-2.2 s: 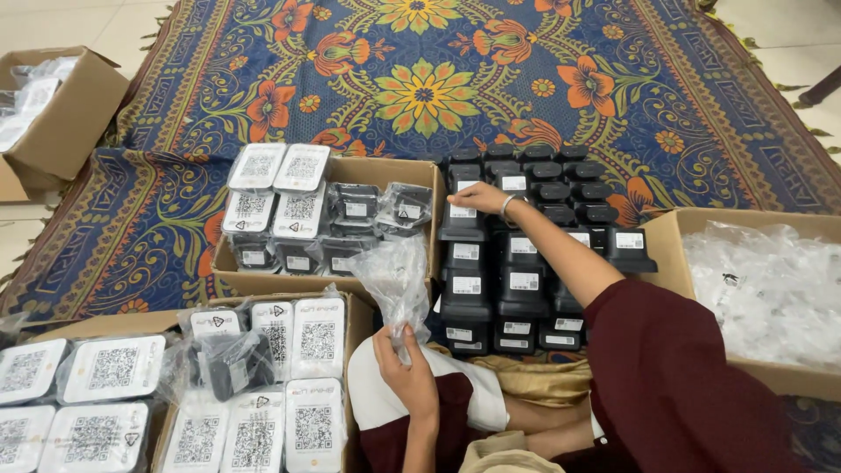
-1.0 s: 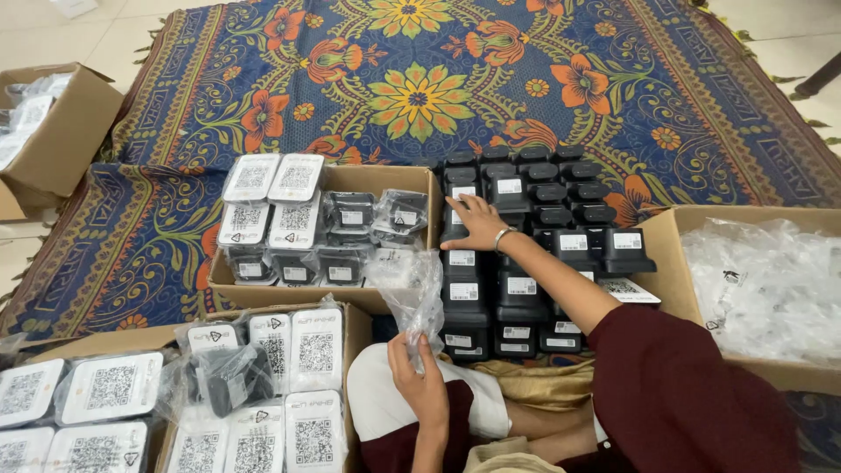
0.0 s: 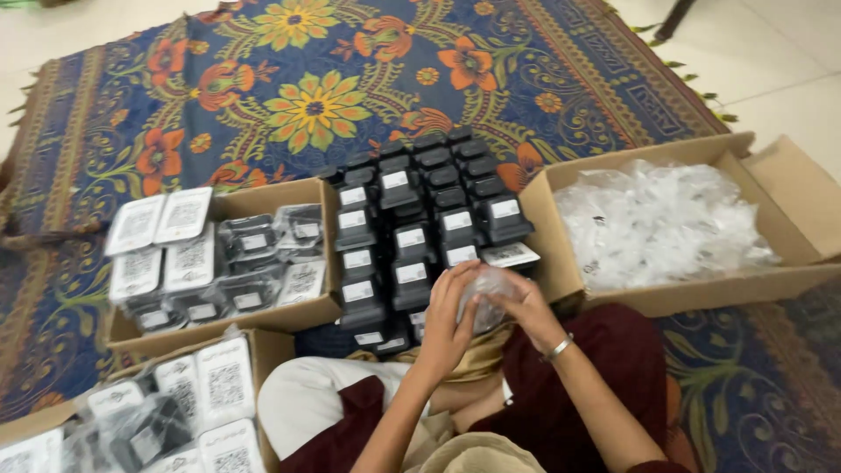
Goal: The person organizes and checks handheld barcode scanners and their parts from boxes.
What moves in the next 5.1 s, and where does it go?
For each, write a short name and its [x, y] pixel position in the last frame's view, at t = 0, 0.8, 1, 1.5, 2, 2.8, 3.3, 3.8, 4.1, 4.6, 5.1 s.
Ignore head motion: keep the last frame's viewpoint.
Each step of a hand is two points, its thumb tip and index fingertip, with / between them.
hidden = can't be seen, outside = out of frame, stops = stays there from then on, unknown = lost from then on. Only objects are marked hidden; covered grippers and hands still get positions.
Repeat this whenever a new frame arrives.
clear plastic bag: [484, 297] [568, 265] [575, 258] hidden hidden hidden hidden hidden hidden hidden hidden
black QR-code device: [247, 292] [247, 292] [247, 292] [247, 292] [247, 292] [259, 287] [244, 274] [395, 284] [482, 297] [439, 279] [474, 305]
clear plastic bag: [247, 288] [247, 288] [247, 288] [247, 288] [247, 288] [257, 286] [244, 271] [394, 275] [485, 286] [447, 270] [486, 298]
left hand: [474, 295]/[477, 275] [571, 275]/[554, 272] [573, 274]/[560, 269] [491, 263]/[494, 227] [288, 269]/[272, 250] [276, 272]/[253, 272] [277, 277]/[243, 264] [349, 300]/[377, 290] [437, 298]/[458, 299] [385, 293]/[412, 283] [418, 289]/[446, 297]
right hand: [490, 298]/[483, 269] [566, 292]/[559, 291] [573, 286]/[566, 276] [509, 266]/[506, 245] [300, 308]/[295, 287] [331, 316]/[304, 287] [322, 319]/[296, 288] [444, 275]/[435, 261] [499, 269]/[512, 241] [600, 246]/[607, 241] [518, 297]/[512, 275]

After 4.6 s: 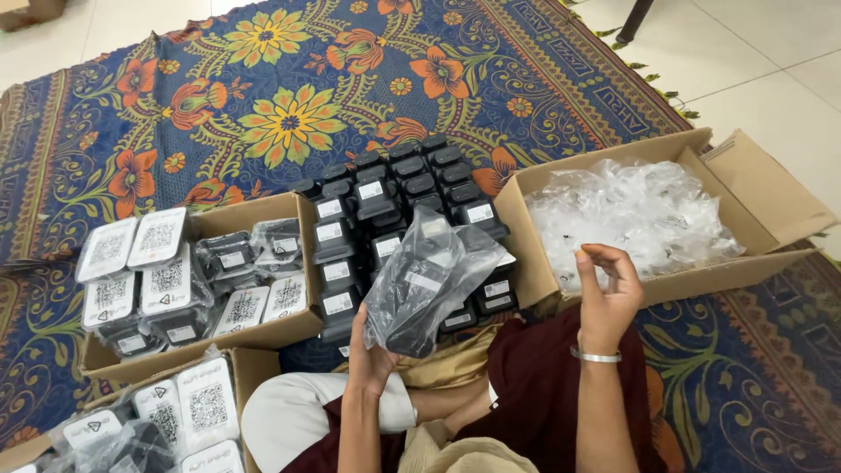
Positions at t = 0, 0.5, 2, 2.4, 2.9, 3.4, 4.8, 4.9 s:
black QR-code device: [418, 289] [453, 315] [510, 281] [466, 330] [411, 304] [388, 276] [394, 197] [392, 193]
clear plastic bag: [426, 280] [465, 308] [408, 268] [521, 339] [445, 265] [326, 273] [280, 310] [280, 310]
left hand: [361, 306]/[390, 294] [396, 300]/[427, 306] [385, 293]/[394, 274] [413, 313]/[461, 315] [386, 306]/[410, 295] [365, 319]/[362, 291] [309, 340]/[298, 319] [310, 340]/[301, 319]
right hand: [577, 254]/[584, 249] [497, 307]/[490, 284] [552, 272]/[552, 260] [496, 298]/[490, 277] [404, 367]/[401, 300] [381, 329]/[419, 241] [400, 190]/[405, 178] [396, 182]/[398, 174]

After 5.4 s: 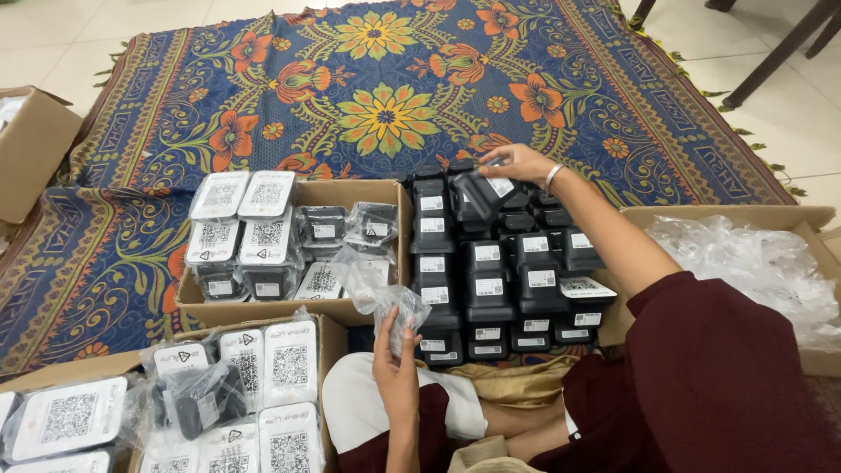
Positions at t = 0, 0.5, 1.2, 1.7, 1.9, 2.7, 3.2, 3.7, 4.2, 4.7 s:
black QR-code device: [485, 193] [484, 223] [481, 231] [472, 231] stops
clear plastic bag: [382, 294] [384, 300] [407, 292] [557, 341] [626, 312] [613, 320] hidden hidden hidden hidden
left hand: [406, 328]/[397, 306] [404, 333]/[396, 313] [430, 333]/[423, 311] [566, 353]/[588, 338] [636, 364]/[656, 347] [621, 332]/[604, 326] [584, 345]/[599, 317] [468, 293]/[469, 264] [347, 274]/[339, 255] [391, 241]/[396, 202]
right hand: [482, 169]/[481, 164] [458, 205]/[458, 213] [467, 212]/[458, 211] [559, 354]/[540, 328] [637, 326]/[631, 304] [598, 325]/[600, 313] [634, 323]/[644, 306] [497, 293]/[502, 260] [376, 304]/[380, 292] [388, 319]/[393, 309]

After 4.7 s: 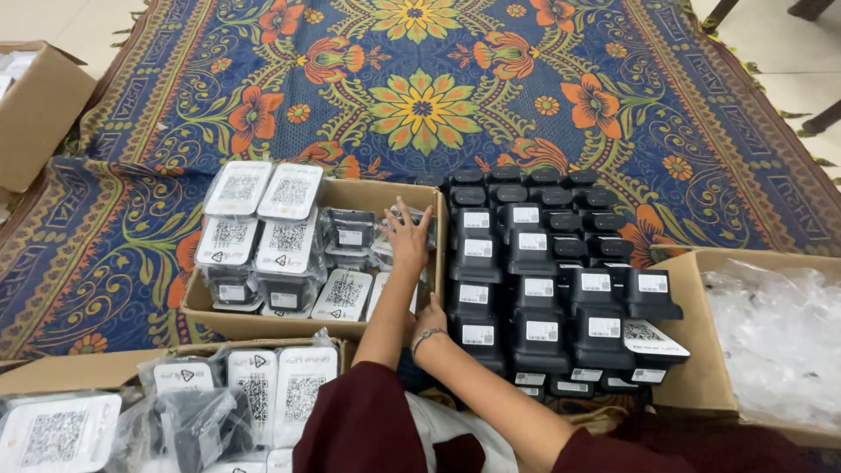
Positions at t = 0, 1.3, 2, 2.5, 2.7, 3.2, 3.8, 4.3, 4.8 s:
black QR-code device: [405, 233] [476, 390] [575, 433] [570, 423] [594, 441] [546, 395] [552, 417] [669, 427] [565, 385]
clear plastic bag: [402, 230] [488, 383] [596, 424] [591, 413] [608, 433] [553, 398] [557, 421] [517, 346] [631, 421]
left hand: [421, 247]/[432, 205] [417, 365]/[439, 348] [496, 370]/[511, 369] [496, 367]/[525, 372] [491, 362]/[517, 367] [490, 332]/[519, 346] [490, 344]/[520, 346] [408, 335]/[429, 320] [507, 370]/[535, 361]
right hand: [410, 331]/[416, 319] [552, 387]/[546, 368] [675, 395]/[676, 392] [781, 445]/[790, 439] [694, 430]/[680, 413] [591, 421]/[595, 401] [581, 457]/[582, 426] [677, 449]/[704, 439] [613, 401]/[612, 381]

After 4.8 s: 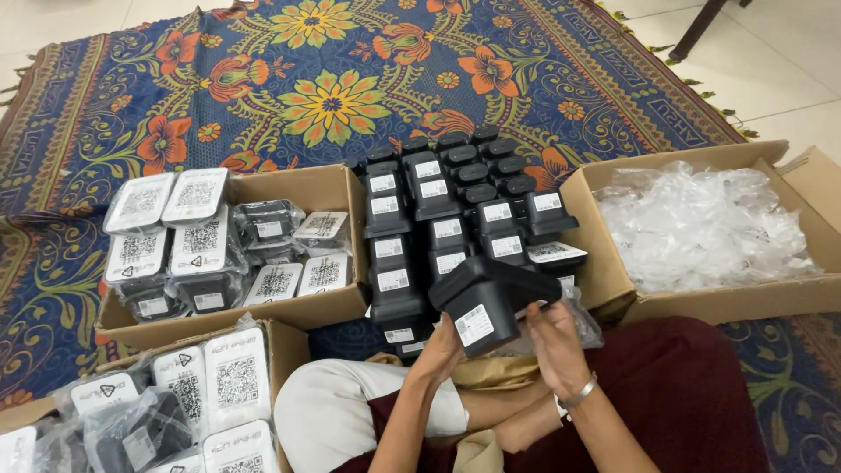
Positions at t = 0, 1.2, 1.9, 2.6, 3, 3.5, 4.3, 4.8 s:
black QR-code device: [489, 301] [514, 304] [526, 235] [482, 174] [486, 175] [480, 191] [472, 195] [473, 203]
clear plastic bag: [559, 323] [529, 265] [480, 256] [342, 167] [348, 165] [347, 165] [355, 166] [362, 165]
left hand: [446, 311]/[475, 300] [485, 318]/[480, 299] [506, 270]/[493, 238] [344, 200]/[340, 186] [349, 197]/[347, 187] [344, 197]/[344, 188] [353, 196]/[351, 189] [355, 196]/[353, 188]
right hand: [535, 305]/[532, 289] [519, 319]/[546, 270] [547, 245]/[541, 234] [476, 161]/[485, 148] [478, 142]/[494, 156] [485, 150]/[484, 179] [478, 156]/[473, 179] [477, 176]/[480, 190]

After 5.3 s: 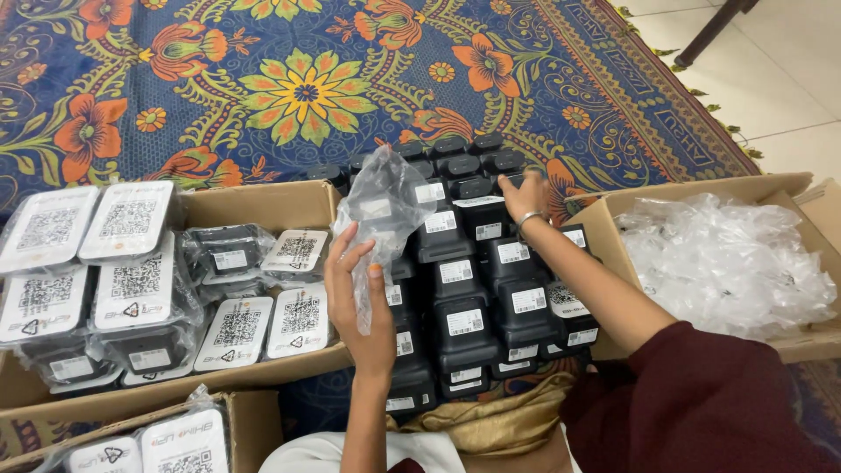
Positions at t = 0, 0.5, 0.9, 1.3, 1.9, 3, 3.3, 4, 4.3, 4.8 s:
black QR-code device: [484, 218] [501, 220] stops
clear plastic bag: [381, 213] [490, 314] [672, 263] [636, 297] hidden hidden hidden hidden hidden hidden
plastic-wrapped QR-code device: [297, 255] [297, 255] [297, 255] [297, 255] [297, 255] [296, 243] [307, 236] [319, 230] [304, 239] [302, 232]
left hand: [375, 261]/[373, 245] [497, 304]/[502, 284] [652, 402]/[663, 360] [692, 354]/[706, 318] [646, 369]/[663, 332] [227, 286]/[216, 273] [236, 280]/[226, 268] [254, 275]/[245, 265] [263, 276]/[255, 266] [270, 280]/[263, 271]
right hand: [499, 180]/[517, 180] [499, 326]/[486, 273] [690, 276]/[693, 243] [603, 311]/[603, 309] [658, 312]/[663, 297] [316, 298]/[307, 282] [311, 262]/[269, 243] [306, 250]/[289, 243] [313, 241]/[297, 231] [290, 198]/[290, 196]

